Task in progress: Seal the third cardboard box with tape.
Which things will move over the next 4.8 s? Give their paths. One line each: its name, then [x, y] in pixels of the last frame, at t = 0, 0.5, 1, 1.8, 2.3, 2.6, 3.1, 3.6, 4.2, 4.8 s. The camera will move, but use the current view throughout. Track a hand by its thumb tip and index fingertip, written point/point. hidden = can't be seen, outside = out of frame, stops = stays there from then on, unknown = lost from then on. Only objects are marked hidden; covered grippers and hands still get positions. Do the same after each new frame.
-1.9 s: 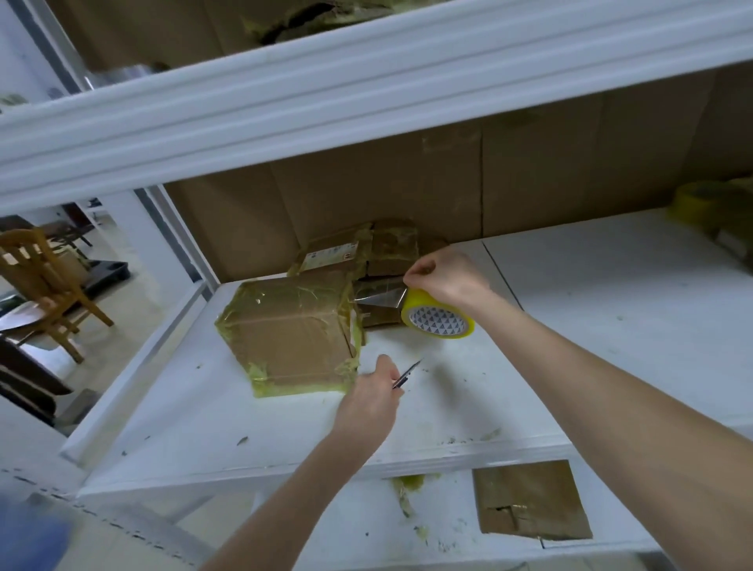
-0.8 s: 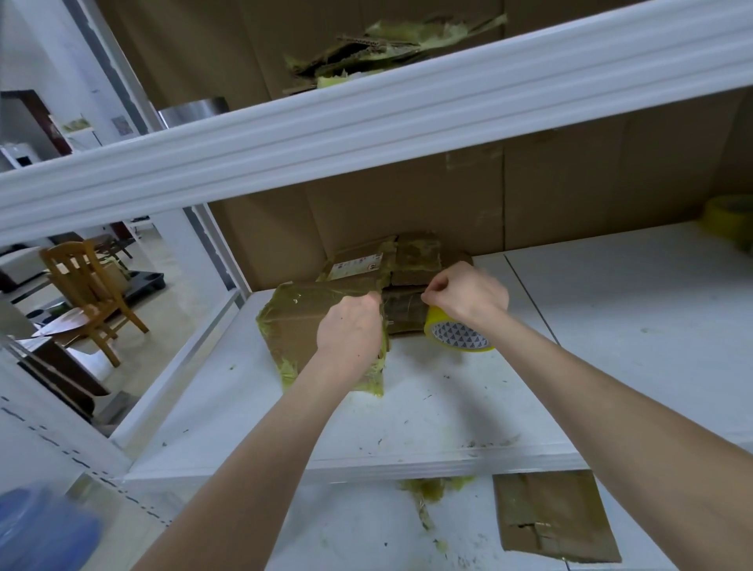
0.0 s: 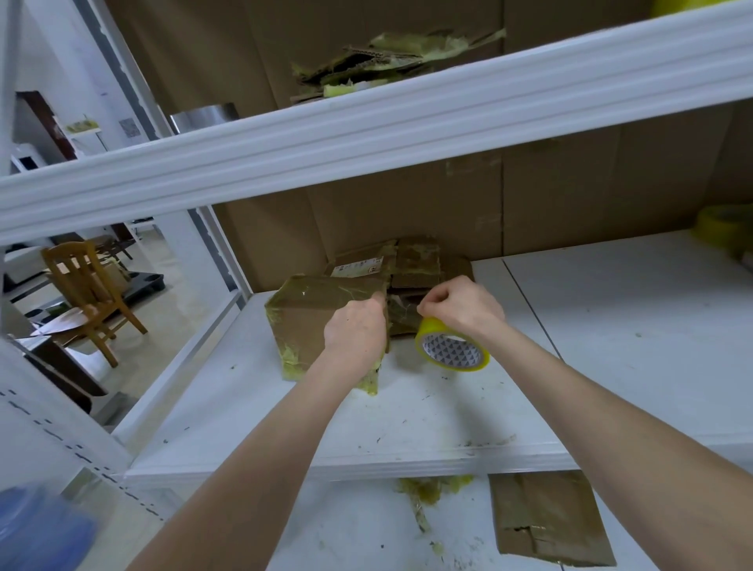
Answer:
small taped cardboard box: [312, 326] [312, 326] [312, 326] [309, 329] [309, 330] [319, 333] [319, 333] [320, 328] [363, 324] [357, 320]
yellow tape roll: [452, 345] [456, 344] [462, 341] [452, 349] [461, 338] [468, 344] [485, 318] [389, 299] [423, 337] [448, 325]
slim metal utility knife: hidden hidden [401, 343] [402, 391] [402, 391] [424, 374] [513, 394] stops
left hand: [358, 321]/[377, 299] [365, 319]/[383, 302] [380, 370]/[401, 339] [362, 310]/[360, 276] [384, 336]/[389, 317] [410, 388]/[407, 380] [428, 334]/[427, 317] [321, 314]/[278, 308] [381, 344]/[359, 296] [367, 343]/[361, 288]
right hand: [416, 303]/[418, 310] [432, 293]/[430, 300] [453, 289]/[452, 296] [447, 302]/[444, 308] [462, 294]/[458, 300] [469, 298]/[468, 305] [490, 272]/[488, 275] [385, 257]/[385, 258] [427, 297]/[424, 297] [455, 282]/[451, 282]

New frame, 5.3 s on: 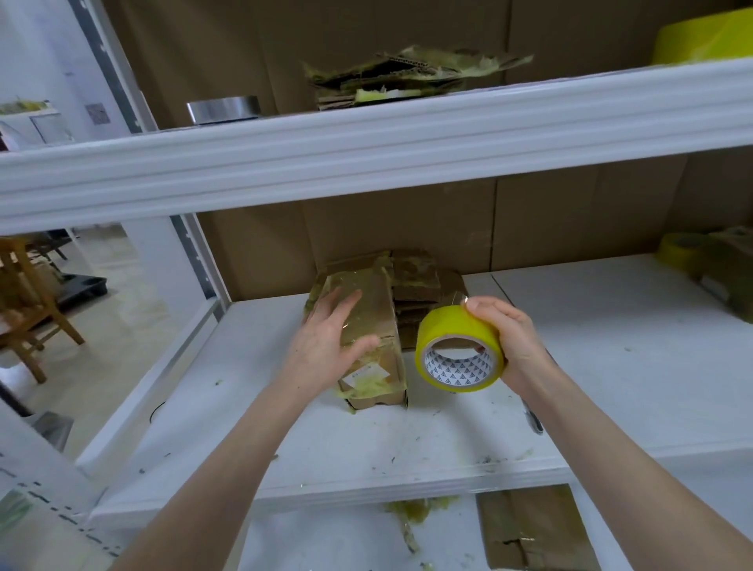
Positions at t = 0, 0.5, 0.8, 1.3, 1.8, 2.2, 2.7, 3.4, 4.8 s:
small taped cardboard box: [368, 336] [361, 336] [361, 336] [361, 336] [361, 336] [361, 336] [361, 336] [352, 329] [363, 317]
yellow tape roll: [459, 350] [447, 363] [449, 364] [441, 365] [444, 349] [438, 334] [428, 329] [409, 336] [425, 380]
left hand: [377, 335]/[359, 287] [412, 320]/[417, 323] [371, 317]/[378, 327] [316, 339]/[324, 343] [290, 337]/[298, 341] [296, 344]/[298, 342] [311, 341]/[308, 335] [328, 352]/[339, 328] [386, 333]/[387, 321]
right hand: [463, 306]/[460, 306] [442, 319]/[437, 317] [421, 337]/[417, 322] [429, 364]/[443, 366] [428, 335]/[435, 335] [421, 314]/[432, 309] [414, 309]/[428, 308] [393, 318]/[409, 320] [456, 348]/[460, 353]

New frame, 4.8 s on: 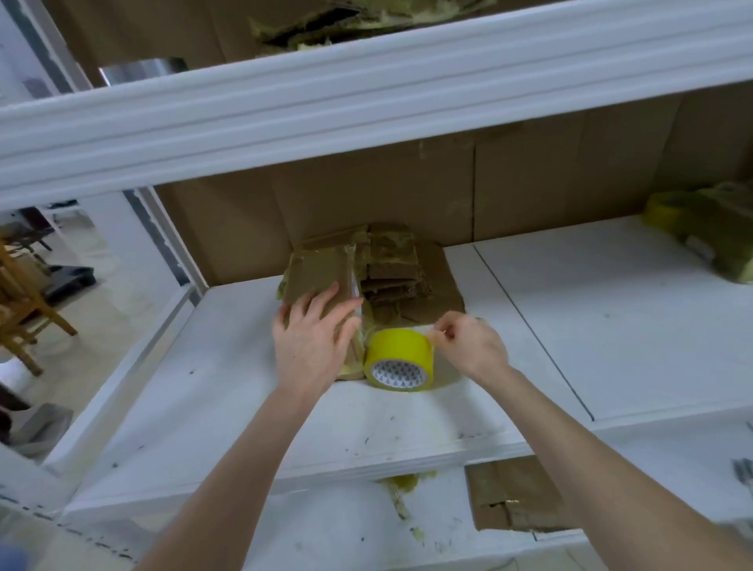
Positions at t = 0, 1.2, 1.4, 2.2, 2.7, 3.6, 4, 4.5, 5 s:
small taped cardboard box: [324, 300] [327, 296] [326, 299] [346, 302] [364, 311] stops
yellow tape roll: [399, 359] [401, 362] [411, 357] [454, 338] [448, 348] [453, 352] [454, 357] [471, 346] [474, 358]
slim metal utility knife: hidden [337, 281] [343, 292] [363, 291] [393, 326] [401, 325] [405, 337] [410, 349] [414, 360]
left hand: [352, 315]/[355, 302] [335, 295]/[331, 318] [336, 308]/[333, 319] [348, 302]/[344, 314] [366, 355]/[385, 311] [375, 349]/[397, 326] [383, 362]/[403, 336] [366, 362]/[381, 336] [401, 396]/[416, 357]
right hand: [429, 325]/[435, 330] [388, 328]/[394, 310] [394, 333]/[391, 320] [416, 300]/[425, 310] [418, 298]/[422, 310] [433, 303]/[430, 314] [432, 305]/[430, 315] [452, 291]/[451, 304] [455, 302]/[460, 318]

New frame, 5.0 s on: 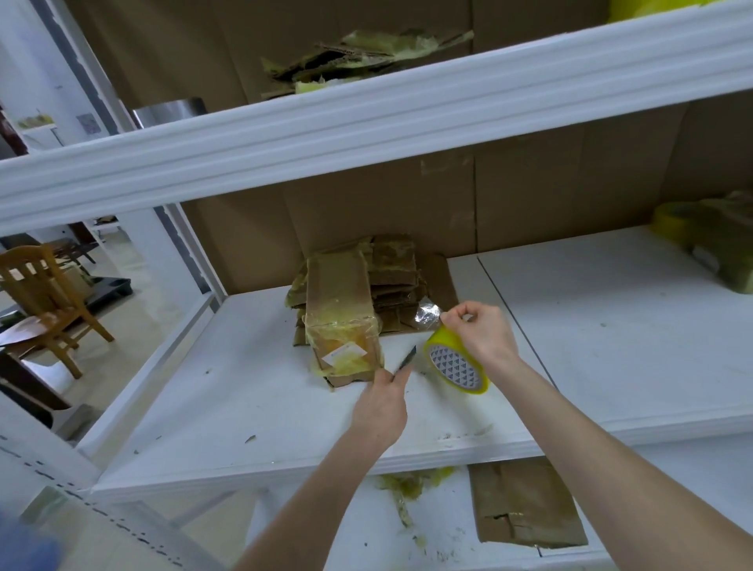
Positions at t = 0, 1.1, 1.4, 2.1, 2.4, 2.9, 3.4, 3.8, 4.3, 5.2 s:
small taped cardboard box: [342, 316] [342, 316] [342, 316] [305, 311] [295, 336] [289, 342] [299, 341] [291, 342] [288, 343] [285, 350]
yellow tape roll: [456, 360] [487, 345] [502, 345] [500, 357] stops
slim metal utility knife: [405, 363] [434, 388] stops
left hand: [391, 397]/[408, 361] [432, 317]/[423, 330] [320, 365]/[332, 353] [316, 325]/[292, 298] [298, 336]/[293, 306] [292, 347]/[287, 319] [301, 357]/[292, 323] [280, 336]/[290, 327] [264, 323]/[295, 332] [315, 331]/[306, 311]
right hand: [442, 308]/[446, 323] [482, 325]/[485, 310] [464, 356]/[463, 348] [343, 325]/[371, 285] [333, 339]/[350, 300] [341, 354]/[349, 316] [351, 351]/[353, 317] [327, 330]/[350, 325] [325, 313]/[344, 339] [297, 366]/[309, 344]

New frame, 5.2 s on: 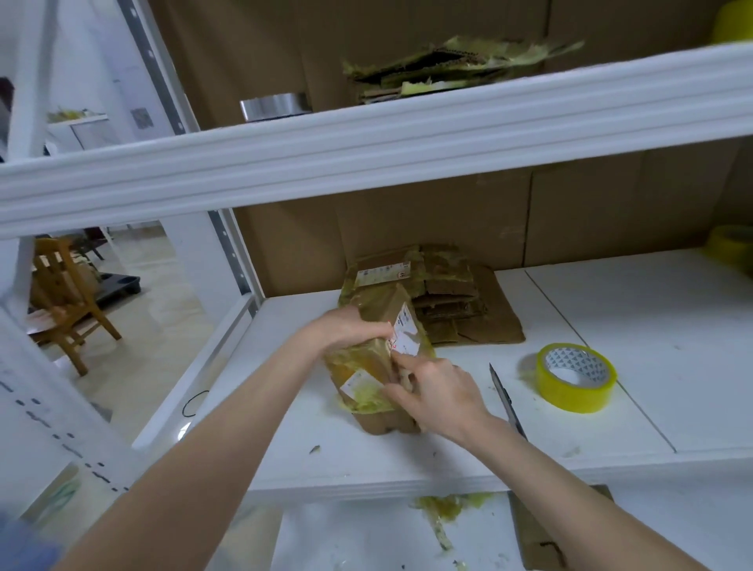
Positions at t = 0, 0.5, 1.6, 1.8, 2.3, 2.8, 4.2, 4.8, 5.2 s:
small taped cardboard box: [379, 357] [424, 349] [399, 344] [404, 346] [410, 345] [400, 355] stops
yellow tape roll: [574, 377] [574, 377] [574, 377] [574, 377] [527, 351] [487, 332] [488, 354] [463, 347] [453, 343]
left hand: [402, 339]/[377, 317] [385, 328]/[426, 277] [413, 346]/[390, 307] [414, 356]/[400, 314] [413, 362]/[403, 305] [454, 301]/[454, 287] [316, 341]/[325, 348] [348, 337]/[353, 343] [347, 355]/[358, 359]
right hand: [383, 375]/[389, 352] [472, 358]/[458, 327] [417, 347]/[426, 333] [503, 359]/[511, 340] [523, 354]/[524, 354] [496, 343]/[490, 343] [474, 343]/[485, 330] [450, 334]/[463, 325] [438, 333]/[453, 320]

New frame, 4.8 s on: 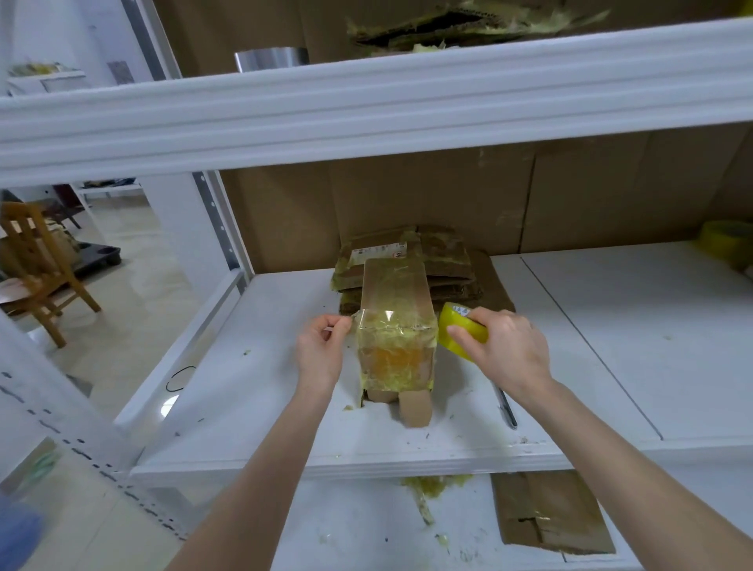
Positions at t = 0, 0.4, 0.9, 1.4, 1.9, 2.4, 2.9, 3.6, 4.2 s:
small taped cardboard box: [395, 330] [395, 330] [385, 321] [384, 317] [391, 314] [403, 326] [405, 325] [416, 327] [363, 317]
yellow tape roll: [462, 331] [454, 327] [447, 334] [448, 362] [448, 362] [471, 368] [486, 342] [483, 346] [436, 346]
slim metal utility knife: [505, 406] [505, 406] [505, 406] [502, 390] [466, 315] [415, 283] [432, 293] [424, 293] [398, 299]
left hand: [343, 317]/[349, 324] [342, 336]/[353, 340] [408, 323]/[410, 306] [398, 325]/[402, 305] [421, 321]/[412, 296] [394, 298]/[398, 304] [401, 315]/[400, 313] [392, 309]/[388, 302] [372, 319]/[373, 311]
right hand: [450, 318]/[462, 309] [438, 316]/[452, 303] [444, 325]/[446, 341] [481, 373]/[514, 373] [459, 296]/[459, 315] [445, 350]/[474, 350] [469, 333]/[474, 316] [470, 330]/[471, 315] [421, 340]/[421, 317]

